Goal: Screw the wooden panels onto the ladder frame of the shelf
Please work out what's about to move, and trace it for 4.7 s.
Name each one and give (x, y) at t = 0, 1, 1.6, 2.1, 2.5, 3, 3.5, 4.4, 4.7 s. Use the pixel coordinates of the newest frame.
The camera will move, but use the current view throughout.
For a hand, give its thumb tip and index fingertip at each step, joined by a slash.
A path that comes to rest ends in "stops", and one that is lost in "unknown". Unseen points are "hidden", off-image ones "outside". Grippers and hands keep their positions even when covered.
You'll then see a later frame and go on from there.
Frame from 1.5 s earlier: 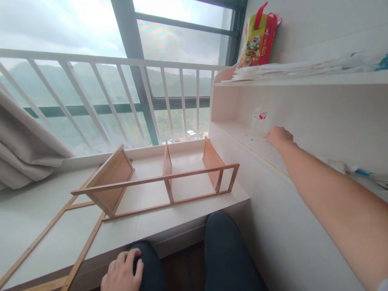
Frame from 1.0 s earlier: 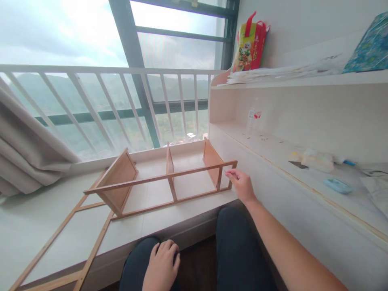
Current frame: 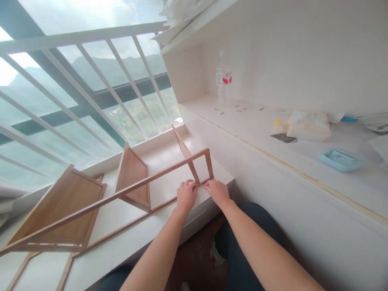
wooden shelf frame with three panels: (129, 190) (132, 187) (132, 187) (132, 187) (131, 186) (131, 186) (131, 186) (131, 197) (130, 201)
left hand: (195, 188)/(197, 186) (198, 187)/(198, 185) (202, 177)/(198, 183) (200, 177)/(199, 180) (200, 177)/(199, 180) (200, 177)/(199, 180) (200, 178)/(200, 180) (203, 192)/(202, 195) (204, 197)/(203, 201)
right hand: (205, 187)/(206, 188) (203, 185)/(203, 186) (202, 185)/(203, 189) (203, 186)/(203, 189) (203, 185)/(202, 187) (203, 183)/(203, 185) (203, 183)/(203, 186) (207, 200)/(207, 202) (208, 205)/(208, 208)

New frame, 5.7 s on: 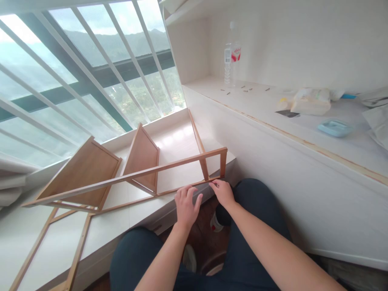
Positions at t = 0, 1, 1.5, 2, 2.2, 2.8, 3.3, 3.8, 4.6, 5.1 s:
small metal hex key: hidden hidden (215, 197) (216, 193) (216, 192) (216, 191) (216, 190) (215, 191) (214, 189) (214, 189)
left hand: (200, 194)/(197, 191) (215, 197)/(217, 197) (212, 193)/(214, 196) (215, 187)/(216, 189) (215, 186)/(217, 188) (214, 184)/(216, 186) stops
right hand: (210, 183)/(209, 186) (215, 201)/(214, 187) (213, 203)/(214, 194) (212, 198)/(214, 198) (212, 196)/(214, 195) (211, 194)/(213, 192) (211, 193)/(213, 192) (213, 194)/(215, 192) (213, 190)/(214, 191) (215, 188)/(213, 192)

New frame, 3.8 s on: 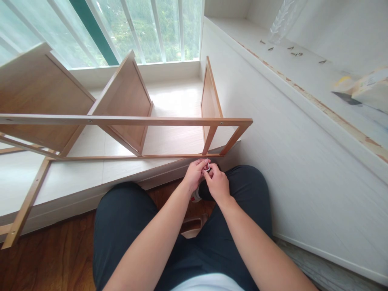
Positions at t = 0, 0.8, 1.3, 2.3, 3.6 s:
right hand: (204, 171)/(206, 169) (206, 167)/(206, 168) (209, 166)/(205, 169) (209, 164)/(207, 169) (207, 167)/(203, 167)

